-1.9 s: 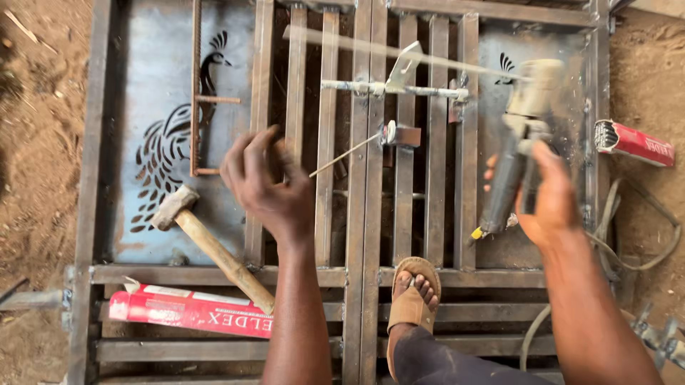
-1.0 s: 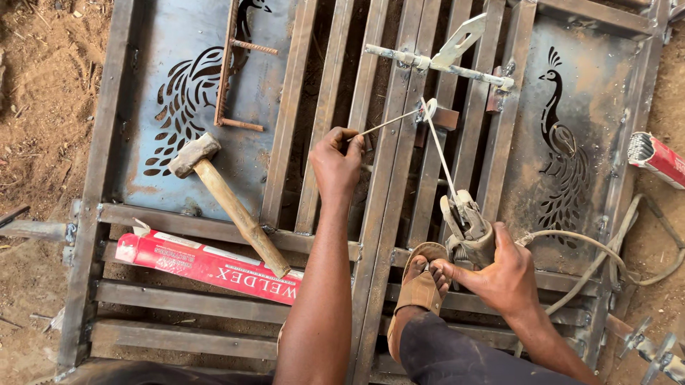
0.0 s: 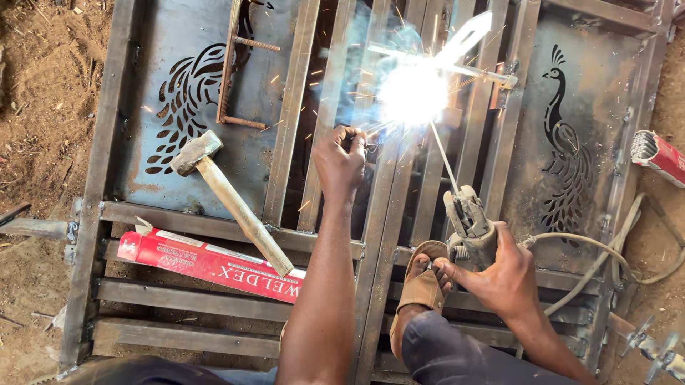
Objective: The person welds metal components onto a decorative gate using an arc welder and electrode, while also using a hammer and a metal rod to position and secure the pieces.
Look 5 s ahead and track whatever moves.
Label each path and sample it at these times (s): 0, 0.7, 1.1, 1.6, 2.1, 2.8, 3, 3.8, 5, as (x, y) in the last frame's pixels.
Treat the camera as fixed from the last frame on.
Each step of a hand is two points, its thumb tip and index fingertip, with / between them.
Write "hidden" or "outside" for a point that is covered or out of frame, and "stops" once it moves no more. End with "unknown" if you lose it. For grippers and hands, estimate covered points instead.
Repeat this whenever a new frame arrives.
thin loose welding rod: (377, 129) (388, 124) (390, 125) (395, 133) (392, 138) (395, 135) (397, 134) (397, 134) (364, 97)
left hand: (361, 134)/(358, 132) (361, 140)/(356, 144) (367, 149)/(363, 148) (375, 159)/(369, 155) (380, 163)/(377, 163) (379, 160)/(374, 160) (380, 162)/(376, 162) (380, 158)/(374, 155) (345, 139)/(346, 141)

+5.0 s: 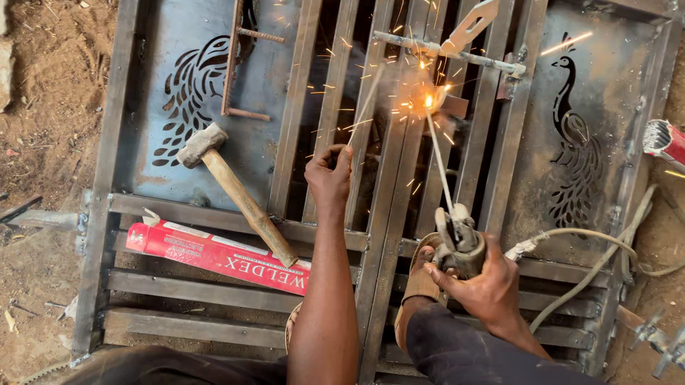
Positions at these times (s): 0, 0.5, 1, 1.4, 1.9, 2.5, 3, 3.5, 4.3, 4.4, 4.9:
electrode holder with clamped electrode: (459, 243) (458, 239) (455, 234) (450, 239) (443, 247) (433, 231) (446, 242) (447, 233) (451, 239) (456, 242) (449, 244)
thin loose welding rod: (365, 107) (364, 108) (364, 112) (364, 116) (347, 107) (297, 133) (315, 129) (316, 133) stops
left hand: (346, 147)/(347, 149) (346, 149)/(345, 149) (345, 151)/(346, 149) (347, 153)/(346, 153) (337, 153)/(338, 154) (313, 187)/(315, 187) (317, 182)/(320, 184) (320, 186)/(323, 188) stops
right hand: (428, 270)/(462, 237) (429, 266)/(462, 239) (425, 260)/(462, 232) (425, 265)/(459, 234) (445, 275)/(451, 240) (444, 258)/(441, 227) (452, 270)/(458, 246) (444, 259)/(448, 234) (455, 267)/(456, 238) (459, 270)/(466, 242) (450, 271)/(455, 246)

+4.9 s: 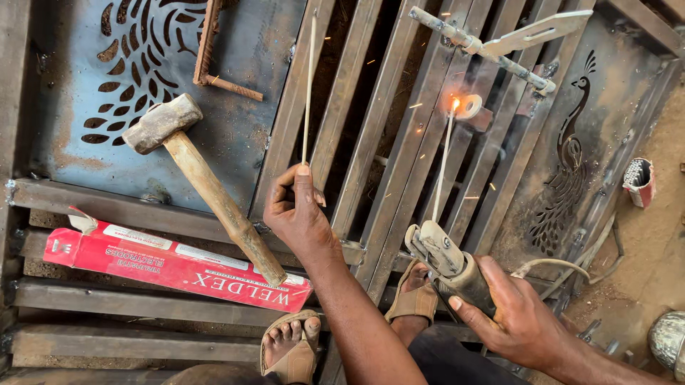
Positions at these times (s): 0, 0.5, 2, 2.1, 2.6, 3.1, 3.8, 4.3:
electrode holder with clamped electrode: (451, 268) (451, 265) (471, 245) (473, 243) (478, 232) (561, 222) (585, 224) (612, 218)
thin loose welding rod: (309, 88) (309, 88) (305, 76) (305, 75) (310, 77) (307, 74) (300, 61) (295, 59)
left hand: (304, 167)/(305, 169) (303, 166)/(303, 168) (298, 159)/(300, 165) (298, 159)/(300, 165) (301, 159)/(304, 164) (299, 161)/(301, 167) (294, 154)/(298, 162) (290, 155)/(294, 163)
right hand: (449, 303)/(455, 269) (455, 300)/(457, 264) (472, 279)/(479, 245) (477, 280)/(482, 251) (496, 262)/(501, 241) (552, 244)/(530, 226) (591, 236)/(557, 218) (600, 229)/(568, 210)

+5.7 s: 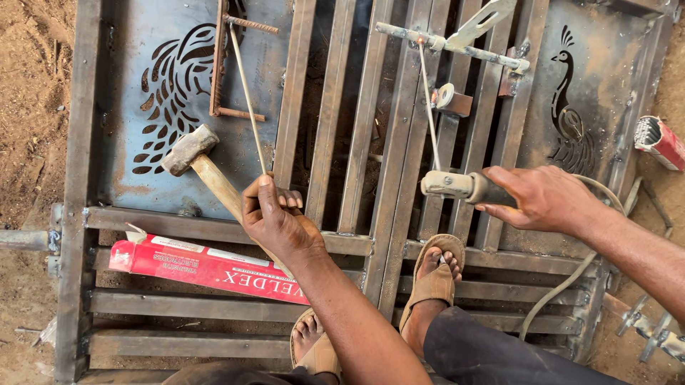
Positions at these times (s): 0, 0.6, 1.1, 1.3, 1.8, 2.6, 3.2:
electrode holder with clamped electrode: (471, 188) (546, 141) (518, 168) (491, 174) (486, 177) (483, 178) (480, 178)
right hand: (482, 211)/(486, 176) (519, 176)/(529, 155) (515, 205)/(527, 168) (501, 203)/(519, 166) (497, 204)/(512, 163) (494, 204)/(512, 170) (491, 203)/(507, 169)

